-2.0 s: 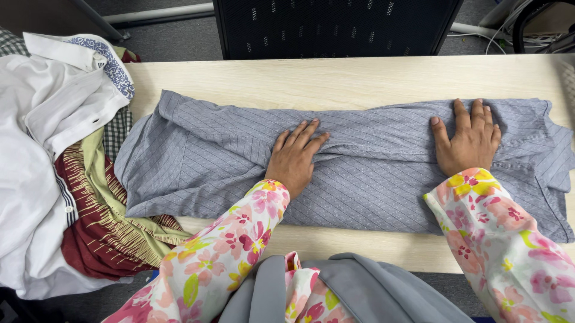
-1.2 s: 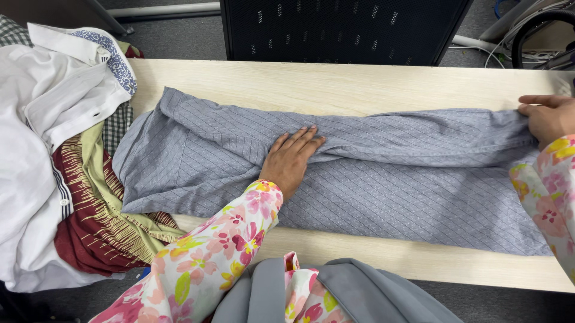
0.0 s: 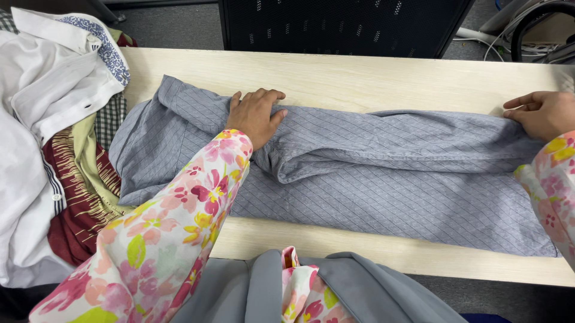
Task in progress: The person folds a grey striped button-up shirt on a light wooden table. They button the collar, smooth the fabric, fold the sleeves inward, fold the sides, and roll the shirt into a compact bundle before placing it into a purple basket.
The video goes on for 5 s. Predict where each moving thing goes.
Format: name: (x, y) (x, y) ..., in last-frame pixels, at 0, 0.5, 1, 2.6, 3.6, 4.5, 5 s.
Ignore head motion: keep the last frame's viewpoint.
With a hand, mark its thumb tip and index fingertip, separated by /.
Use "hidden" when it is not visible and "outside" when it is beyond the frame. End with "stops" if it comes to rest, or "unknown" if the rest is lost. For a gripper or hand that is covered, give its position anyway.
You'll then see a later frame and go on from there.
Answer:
grey striped button-up shirt: (341, 166) (341, 166) (340, 165) (331, 164) (337, 163) (347, 154) (347, 154)
left hand: (288, 111)/(281, 96) (284, 119)/(264, 118) (299, 101)/(282, 95) (154, 84)/(165, 89) (169, 76)/(169, 82) (171, 83)/(127, 73) (304, 133)/(276, 91)
right hand: (507, 114)/(511, 110) (539, 107)/(531, 104) (401, 102)/(408, 81) (478, 133)/(522, 121) (525, 98)/(555, 99) (511, 95)/(548, 71) (458, 126)/(498, 106)

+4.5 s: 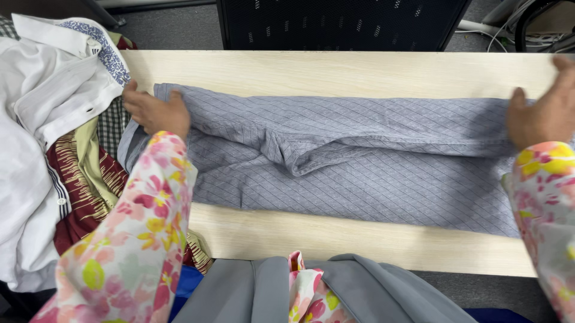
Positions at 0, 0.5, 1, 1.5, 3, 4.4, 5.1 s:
grey striped button-up shirt: (346, 156) (346, 156) (346, 156) (356, 154) (347, 161) (347, 161) (342, 169)
left hand: (175, 89)/(131, 81) (308, 136)/(279, 95) (342, 161)/(349, 128) (351, 147)/(359, 135) (273, 100)/(259, 85) (153, 146)/(151, 146) (189, 174)/(186, 171)
right hand: (512, 93)/(548, 69) (460, 125)/(499, 104) (509, 156)/(541, 124) (550, 164)/(532, 152) (559, 75)/outside (404, 119)/(422, 102) (275, 185)/(270, 165)

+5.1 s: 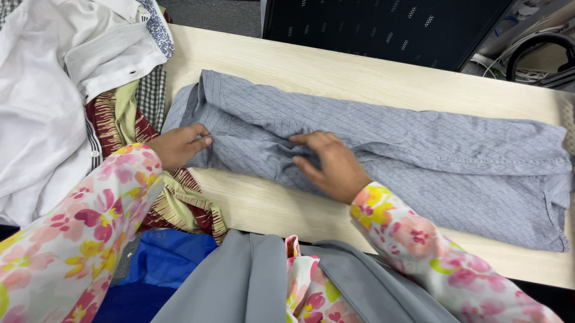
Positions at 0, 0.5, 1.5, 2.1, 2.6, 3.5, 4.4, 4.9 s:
grey striped button-up shirt: (364, 160) (359, 157) (368, 151) (369, 152) (371, 148) (365, 151) (372, 145) (375, 149)
left hand: (211, 141)/(207, 139) (219, 169)/(208, 142) (300, 164)/(297, 142) (317, 139)/(306, 136) (311, 164)/(307, 159) (239, 95)/(240, 106) (376, 179)/(385, 146) (435, 173)/(444, 136)
right hand: (300, 162)/(298, 142) (300, 156)/(305, 152) (351, 165)/(362, 137) (359, 137)/(371, 135) (345, 162)/(350, 156) (344, 173)/(348, 168) (386, 171)/(398, 151) (505, 156)/(524, 152)

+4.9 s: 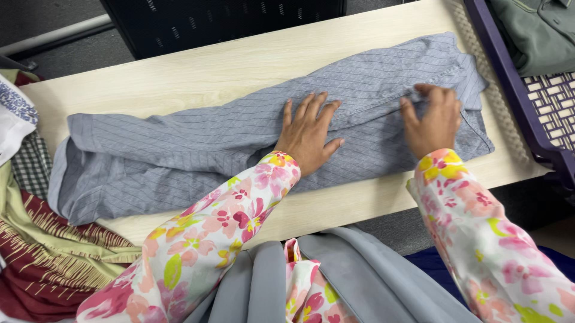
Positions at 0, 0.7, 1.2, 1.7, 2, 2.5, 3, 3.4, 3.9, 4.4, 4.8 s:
grey striped button-up shirt: (279, 139) (295, 137) (265, 151) (203, 153) (201, 160) (208, 155) (215, 148) (212, 147) (216, 148) (209, 150) (212, 147)
right hand: (403, 102)/(419, 92) (461, 67)/(473, 72) (360, 108)/(375, 69) (203, 219)/(181, 154) (234, 150)/(230, 121) (342, 132)/(356, 120) (368, 103)/(363, 117) (368, 102)/(361, 114) (366, 103)/(361, 113) (373, 123)/(376, 121) (368, 135)/(364, 132)

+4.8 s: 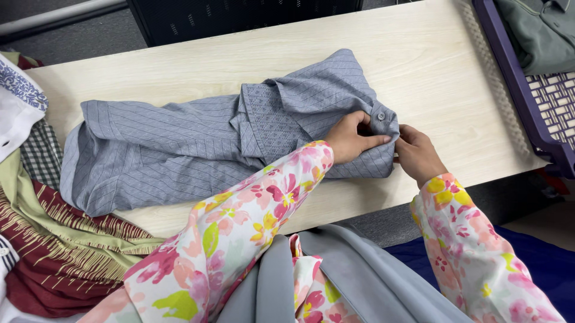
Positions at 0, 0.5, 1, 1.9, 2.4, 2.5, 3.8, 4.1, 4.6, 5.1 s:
grey striped button-up shirt: (234, 139) (232, 140) (250, 136) (255, 136) (254, 141) (254, 141) (251, 139) (256, 141) (260, 137) (206, 141)
left hand: (386, 140)/(371, 129) (380, 124)/(373, 118) (328, 102)/(321, 114) (288, 104)/(278, 110) (297, 126)/(279, 111) (293, 129)/(273, 111) (299, 123)/(281, 114) (313, 144)/(300, 115) (288, 149)/(280, 113) (220, 127)/(233, 120)
right hand: (389, 133)/(383, 129) (376, 119)/(368, 117) (392, 109)/(391, 123) (340, 117)/(358, 83) (331, 133)/(354, 92) (331, 134)/(353, 92) (379, 97)/(397, 95) (371, 110)/(383, 113) (326, 108)/(312, 85) (221, 123)/(239, 71)

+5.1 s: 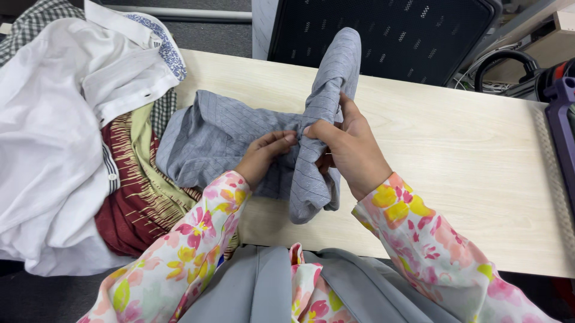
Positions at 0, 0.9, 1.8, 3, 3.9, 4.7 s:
grey striped button-up shirt: (279, 144) (255, 139) (252, 152) (278, 139) (362, 151) (345, 151)
left hand: (289, 136)/(298, 134) (206, 123)/(227, 143) (208, 144)/(204, 139) (255, 131)/(249, 137) (303, 115)/(319, 120) (318, 151)/(289, 142)
right hand: (313, 131)/(332, 94) (218, 140)/(255, 104) (289, 130)/(325, 119) (299, 138)/(323, 99) (369, 207)/(342, 187) (380, 158)/(393, 169)

